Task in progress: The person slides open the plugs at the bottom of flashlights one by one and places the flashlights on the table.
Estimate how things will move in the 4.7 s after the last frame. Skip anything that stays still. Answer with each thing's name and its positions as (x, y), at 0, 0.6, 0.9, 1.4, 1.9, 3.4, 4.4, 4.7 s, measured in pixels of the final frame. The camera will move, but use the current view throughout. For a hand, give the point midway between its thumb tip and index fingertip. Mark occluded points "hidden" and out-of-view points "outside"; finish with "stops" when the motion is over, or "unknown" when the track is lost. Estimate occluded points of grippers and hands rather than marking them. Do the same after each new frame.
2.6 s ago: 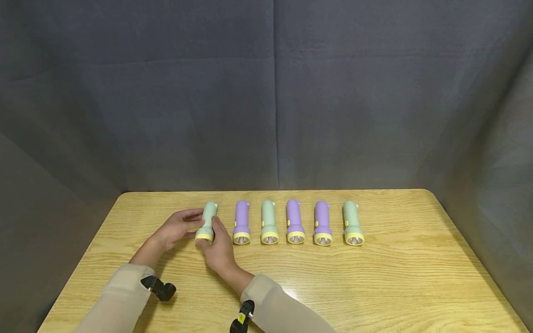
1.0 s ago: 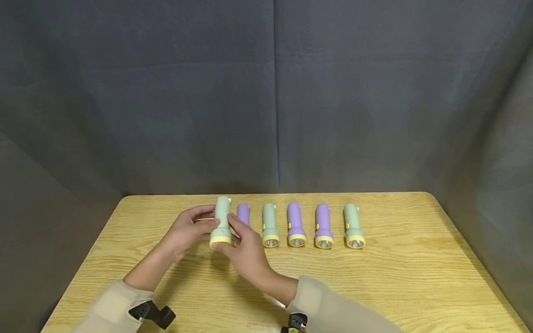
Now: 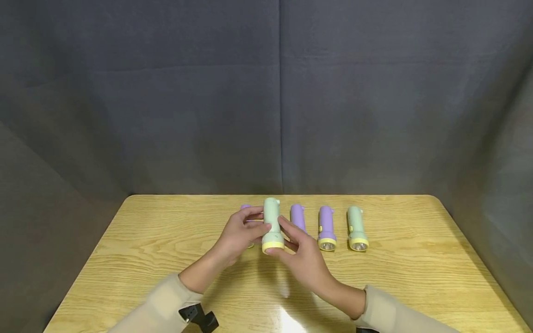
green flashlight with yellow rim: (272, 225) (289, 226) (290, 225) (291, 227) (292, 232) (291, 234) stops
left hand: (269, 214) (285, 214) (287, 215) (287, 216) (288, 220) (286, 212) (286, 217) (285, 218)
right hand: (274, 228) (291, 231) (295, 225) (299, 217) (298, 215) (294, 223) (292, 229) (291, 229)

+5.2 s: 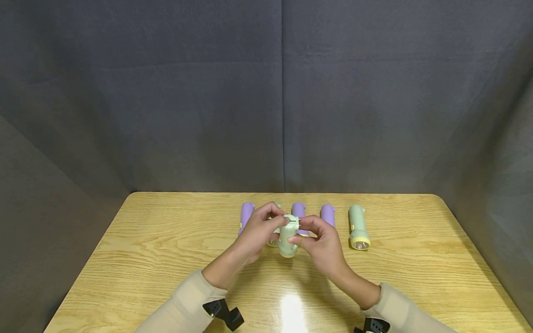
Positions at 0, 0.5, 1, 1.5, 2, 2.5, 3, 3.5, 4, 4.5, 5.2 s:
green flashlight with yellow rim: (288, 236) (288, 237) (287, 237) (287, 236) (288, 234) (289, 234) (289, 233) (289, 232) (287, 226) stops
left hand: (287, 217) (287, 217) (288, 217) (288, 216) (289, 212) (287, 215) (288, 217) (286, 214) (283, 207) (280, 201) (280, 204)

